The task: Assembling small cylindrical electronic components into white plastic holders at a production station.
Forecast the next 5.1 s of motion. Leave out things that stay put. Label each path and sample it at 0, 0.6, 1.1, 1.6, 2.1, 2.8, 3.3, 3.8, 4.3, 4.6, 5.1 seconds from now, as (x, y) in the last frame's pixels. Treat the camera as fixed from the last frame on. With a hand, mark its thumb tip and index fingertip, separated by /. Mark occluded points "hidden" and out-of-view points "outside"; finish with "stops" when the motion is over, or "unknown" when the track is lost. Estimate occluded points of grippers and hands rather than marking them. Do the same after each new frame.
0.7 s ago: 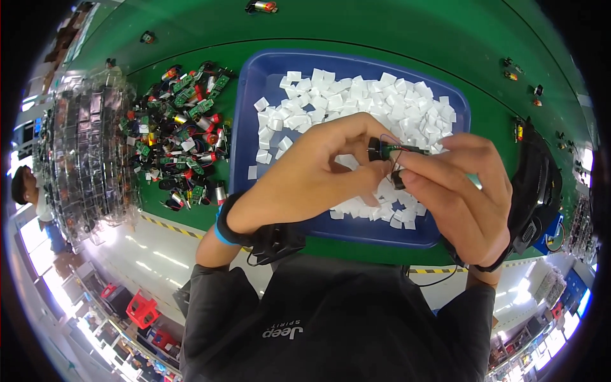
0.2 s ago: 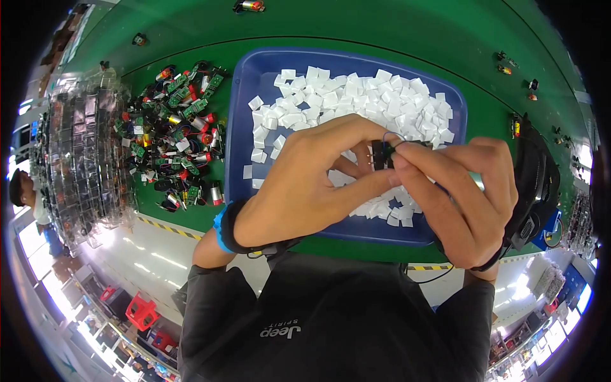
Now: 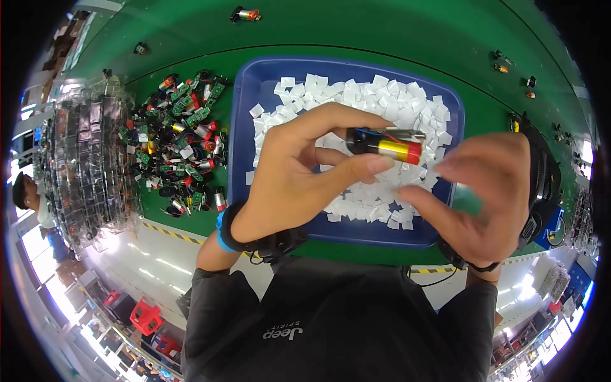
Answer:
battery and circuit board assembly with black cap: (386, 144) (395, 165) (391, 141) (232, 17) (242, 6) stops
battery and circuit board assembly with black cap: hidden hidden hidden hidden hidden (412, 161) (407, 143) (407, 150) (407, 145) (424, 125) (411, 126)
left hand: (380, 172)/(385, 127) (379, 178)/(390, 135) (383, 149)/(387, 116) (230, 34)/(221, 20) (178, 108)/(171, 100) (397, 158)/(425, 142) (392, 140)/(392, 107) (383, 150)/(399, 146) (375, 153)/(392, 149) (396, 173)/(409, 157) (404, 153)/(409, 139)
right hand: (409, 184)/(429, 164) (401, 180)/(411, 162) (402, 159)/(394, 142) (396, 201)/(389, 161) (401, 188)/(396, 158) (410, 175)/(426, 145) (427, 176)/(430, 160) (428, 179)/(428, 173) (428, 175)/(432, 169) (446, 156)/(451, 146) (440, 172)/(441, 165)

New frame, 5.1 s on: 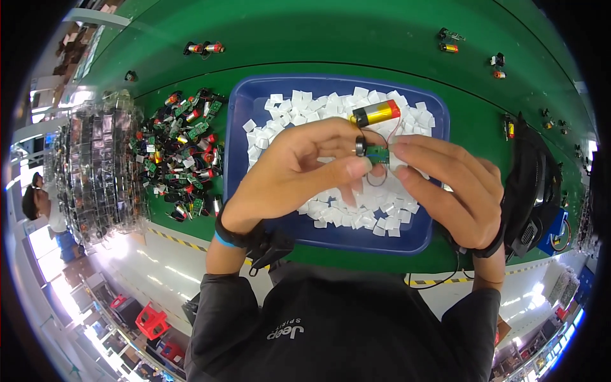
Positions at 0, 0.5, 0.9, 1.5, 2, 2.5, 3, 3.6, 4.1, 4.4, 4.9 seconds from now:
battery and circuit board assembly with black cap: (376, 134) (372, 133) (389, 162) (393, 160) (415, 172) (394, 178) (389, 183) (387, 174) (379, 189) stops
left hand: (366, 161)/(379, 147) (370, 176)/(365, 142) (374, 203)/(376, 164) (371, 200)/(385, 160) (385, 208)/(400, 177) (373, 182)/(374, 163) (364, 179)/(373, 149) (361, 173)/(374, 160) (366, 177)/(377, 166) (361, 171)/(367, 161) (355, 168)/(361, 154)
right hand: (412, 178)/(407, 170) (408, 152)/(403, 138) (419, 142)/(410, 113) (404, 161)/(411, 127) (410, 158)/(423, 128) (397, 165)/(404, 145) (391, 176)/(395, 154) (398, 177)/(404, 160) (397, 193)/(422, 190) (396, 202)/(423, 203) (393, 192)/(401, 157)

